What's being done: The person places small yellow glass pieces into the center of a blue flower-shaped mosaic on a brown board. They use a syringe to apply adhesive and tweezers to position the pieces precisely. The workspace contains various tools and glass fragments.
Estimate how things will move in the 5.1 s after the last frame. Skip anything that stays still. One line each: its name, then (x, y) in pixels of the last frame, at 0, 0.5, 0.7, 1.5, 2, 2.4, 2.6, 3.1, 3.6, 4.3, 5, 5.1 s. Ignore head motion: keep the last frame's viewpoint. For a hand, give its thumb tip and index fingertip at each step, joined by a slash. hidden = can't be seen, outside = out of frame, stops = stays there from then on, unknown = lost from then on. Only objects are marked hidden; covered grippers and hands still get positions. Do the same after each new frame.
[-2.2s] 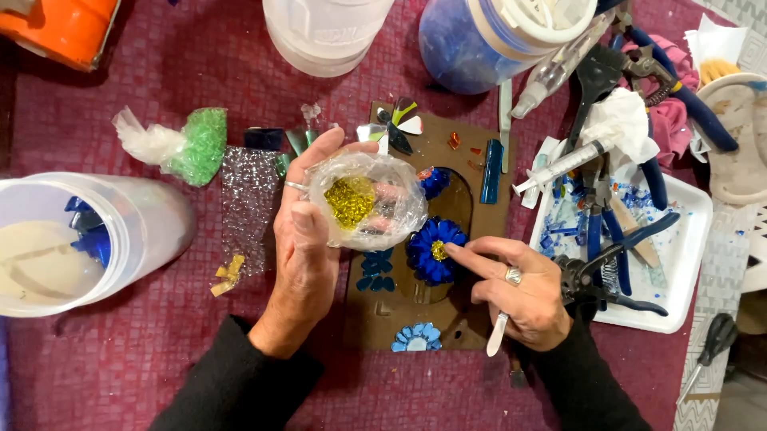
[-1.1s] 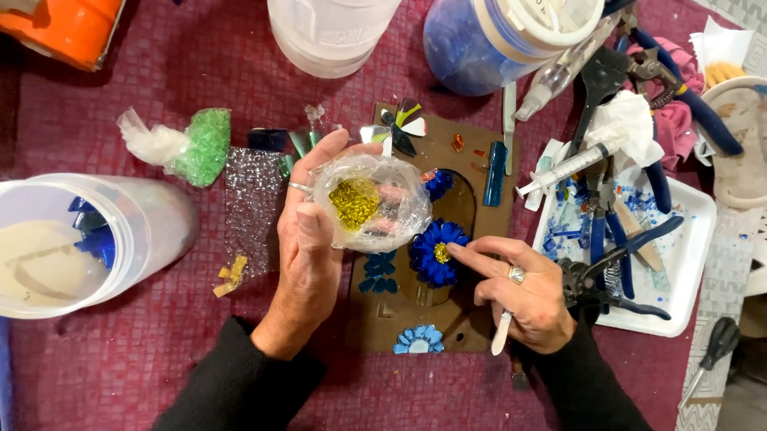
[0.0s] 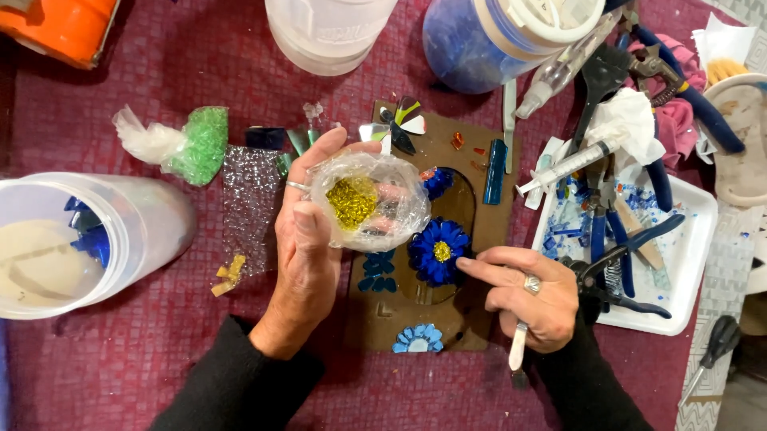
clear plastic bag of yellow glass bits: (368, 201) (369, 202) (369, 202) (370, 204) (387, 235) (400, 250) (401, 254) (450, 307) (454, 304) (350, 211) (358, 213) (358, 213)
metal tweezers: (521, 330) (509, 330) (511, 331) (522, 331) (657, 354) (534, 298) (671, 348) (453, 346) (438, 334) (470, 336) (463, 327) (470, 331)
left hand: (300, 209)/(335, 133) (301, 211)/(337, 133) (301, 211)/(337, 133) (304, 213)/(337, 133) (311, 260)/(365, 147) (330, 266)/(383, 163) (337, 275)/(382, 164) (429, 412)/(445, 206) (426, 409)/(436, 202) (279, 232)/(311, 138) (289, 233)/(318, 140) (289, 232)/(318, 141)
right hand: (488, 307)/(506, 303) (483, 292)/(498, 301) (488, 290)/(500, 299) (493, 282)/(502, 297) (721, 408)/(613, 307) (507, 318)/(504, 278) (631, 342)/(578, 331) (450, 303)/(444, 293) (438, 305)/(427, 292) (465, 286)/(466, 280) (444, 281)/(449, 270) (446, 281)/(457, 274)

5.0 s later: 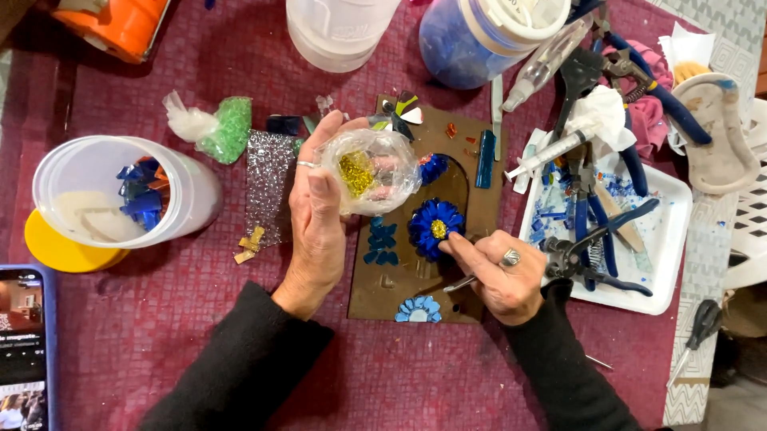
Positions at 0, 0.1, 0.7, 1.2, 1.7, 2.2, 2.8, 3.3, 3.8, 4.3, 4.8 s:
clear plastic bag of yellow glass bits: (369, 171) (368, 171) (370, 170) (371, 170) (370, 171) (371, 170) (370, 172) (370, 172) (380, 176) (420, 206) (388, 168)
metal tweezers: (464, 283) (470, 286) (459, 293) (457, 293) (459, 296) (454, 291) (454, 293) (454, 289) (495, 313) (430, 265) (373, 212)
left hand: (314, 176)/(334, 115) (314, 176)/(333, 116) (315, 174)/(335, 114) (318, 173)/(336, 114) (317, 171)/(336, 112) (320, 173)/(338, 113) (318, 172)/(335, 115) (320, 171)/(337, 114) (328, 176)/(346, 118) (383, 229)/(404, 139) (347, 172)/(374, 109)
right hand: (445, 245)/(449, 231) (447, 245)/(456, 234) (449, 253)/(446, 240) (449, 253)/(444, 239) (448, 254)/(446, 241) (449, 249)/(444, 237) (447, 253)/(443, 240) (449, 250)/(443, 235) (478, 259)/(482, 252) (431, 240)/(418, 225) (392, 204)/(398, 201)

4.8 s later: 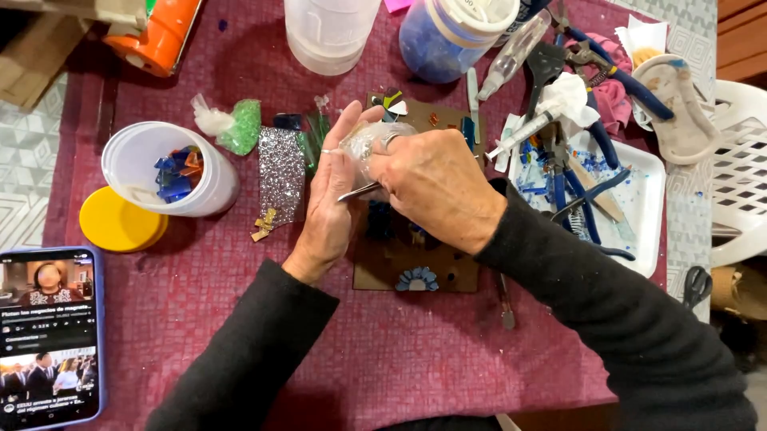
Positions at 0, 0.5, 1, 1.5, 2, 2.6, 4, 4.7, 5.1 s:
clear plastic bag of yellow glass bits: (370, 148) (375, 154) (369, 154) (352, 143) stops
metal tweezers: (362, 190) (369, 197) (437, 206) (519, 244) (459, 244) (455, 265) (449, 256) stops
left hand: (335, 150)/(356, 103) (345, 149)/(361, 111) (316, 142)/(336, 110) (296, 134)/(316, 104) stops
right hand: (378, 182)/(383, 179) (394, 180)/(399, 179) (422, 168)/(415, 162) (479, 225)/(489, 214) (435, 214)/(446, 204) (440, 231)/(442, 215) (432, 233)/(435, 207) (431, 232)/(434, 209) (434, 236)/(440, 212)

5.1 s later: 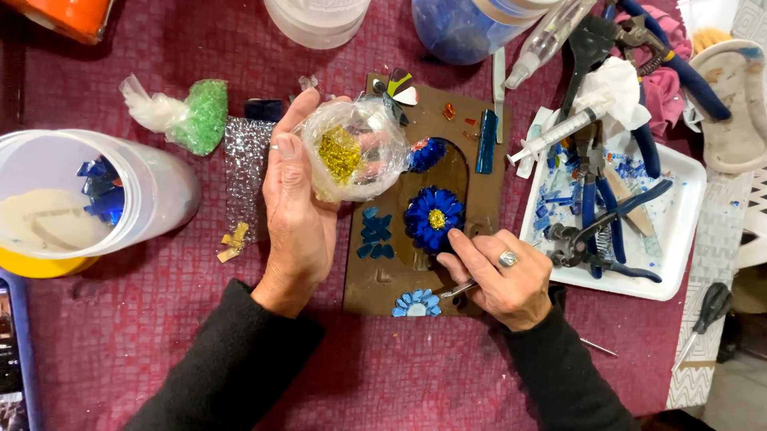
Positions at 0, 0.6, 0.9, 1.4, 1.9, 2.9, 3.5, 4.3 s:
metal tweezers: (461, 289) (527, 249) (521, 263) (519, 258) (512, 256) (510, 254) (512, 252) (493, 254)
right hand: (445, 254)/(455, 231) (516, 275)/(518, 235) (495, 268)/(511, 250) (490, 241)/(511, 248) (484, 240)/(501, 245) (482, 240)/(499, 245) (486, 239)/(502, 242) (464, 256)/(477, 246)

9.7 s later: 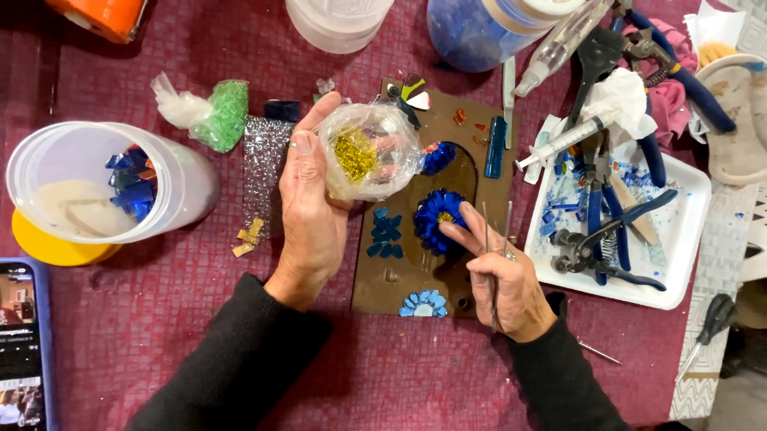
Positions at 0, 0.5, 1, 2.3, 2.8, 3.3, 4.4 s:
clear plastic bag of yellow glass bits: (369, 151) (370, 151) (369, 152) (478, 116) (412, 76) (392, 74) (432, 117)
metal tweezers: (491, 266) (499, 270) (518, 284) (650, 286) (611, 266) (613, 244) (542, 198)
left hand: (299, 134)/(336, 96) (301, 135)/(336, 96) (293, 139)/(337, 98) (510, 152)/(472, 62) (396, 112)/(380, 17) (386, 119)/(390, 76) (399, 268)/(389, 249)
right hand: (467, 268)/(475, 262) (477, 274)/(482, 266) (490, 269)/(495, 263) (699, 294)/(651, 217) (616, 259)/(599, 235) (605, 249)/(621, 220) (532, 236)/(546, 216)

